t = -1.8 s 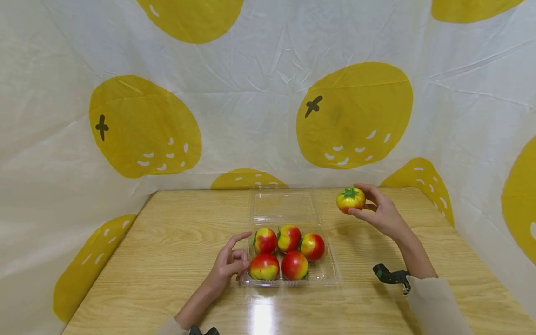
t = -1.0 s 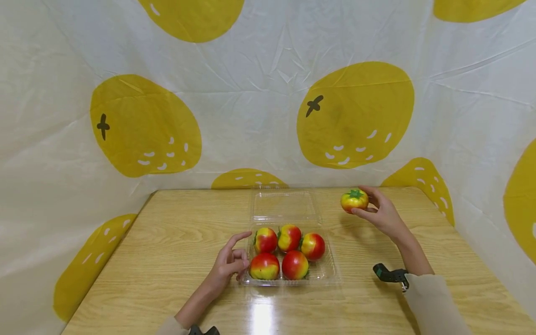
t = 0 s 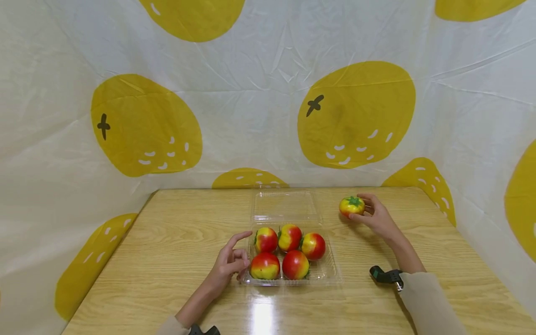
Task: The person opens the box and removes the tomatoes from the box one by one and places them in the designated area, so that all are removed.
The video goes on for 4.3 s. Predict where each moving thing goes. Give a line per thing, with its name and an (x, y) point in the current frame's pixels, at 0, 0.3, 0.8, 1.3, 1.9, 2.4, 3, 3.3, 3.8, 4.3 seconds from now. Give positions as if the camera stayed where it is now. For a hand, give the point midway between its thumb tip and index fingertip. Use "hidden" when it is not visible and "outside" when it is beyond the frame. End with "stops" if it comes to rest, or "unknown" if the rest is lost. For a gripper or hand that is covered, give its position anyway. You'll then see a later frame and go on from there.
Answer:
right hand: (361, 205) (360, 207) (358, 208) (359, 209) (359, 209) (360, 209) (364, 201) (362, 197) (352, 197) (340, 202)

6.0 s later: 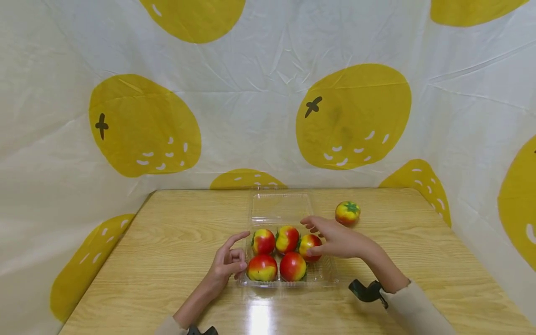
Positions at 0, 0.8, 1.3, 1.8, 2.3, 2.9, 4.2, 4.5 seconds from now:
red and yellow tomato: (311, 248) (309, 245) (309, 245) (313, 244) (314, 243) (317, 240) (331, 224) (333, 219)
right hand: (309, 239) (310, 249) (310, 250) (313, 248) (314, 247) (316, 244) (334, 226) (336, 221)

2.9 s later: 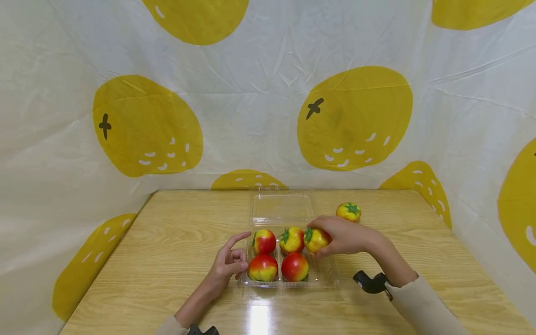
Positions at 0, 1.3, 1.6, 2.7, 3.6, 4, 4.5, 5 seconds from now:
red and yellow tomato: (317, 240) (332, 225) (334, 220) (345, 208) (358, 202) (360, 202) (365, 200) (369, 200)
right hand: (317, 244) (335, 226) (337, 222) (349, 209) (363, 201) (365, 201) (370, 200) (374, 199)

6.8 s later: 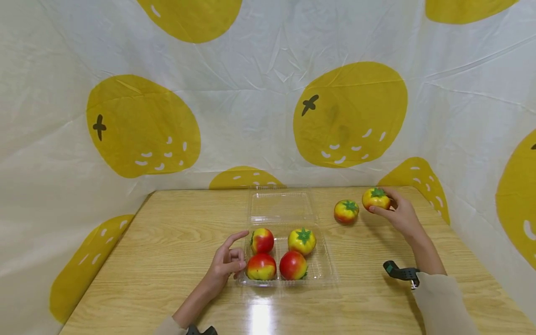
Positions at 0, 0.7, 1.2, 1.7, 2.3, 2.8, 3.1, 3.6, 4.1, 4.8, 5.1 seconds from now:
red and yellow tomato: (376, 200) (377, 205) (375, 209) stops
right hand: (382, 197) (381, 202) (378, 205) stops

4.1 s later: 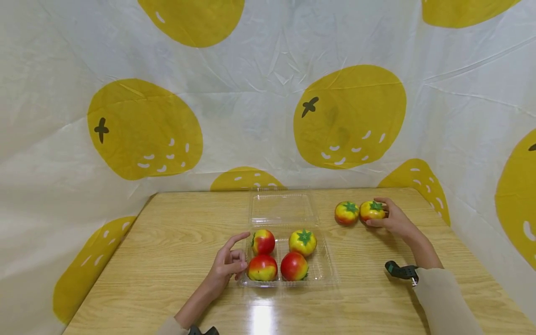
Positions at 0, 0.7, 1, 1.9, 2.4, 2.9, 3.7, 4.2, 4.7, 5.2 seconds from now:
right hand: (378, 211) (379, 208) (380, 205) (359, 198) (335, 207) (319, 222) (309, 237) (309, 240) (306, 243) (305, 245)

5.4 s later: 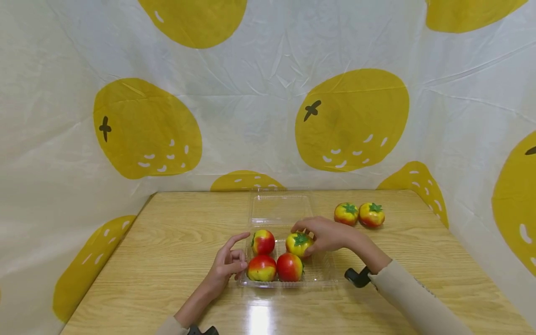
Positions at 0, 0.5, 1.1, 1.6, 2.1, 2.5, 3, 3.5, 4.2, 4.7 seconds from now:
red and yellow tomato: (299, 245) (302, 240) (304, 237) (309, 234) (319, 225) (328, 224) (339, 222) (349, 216) (358, 211) (364, 208)
right hand: (305, 246) (307, 242) (309, 239) (314, 234) (324, 226) (334, 224) (345, 222) (356, 215) (363, 211) (369, 208)

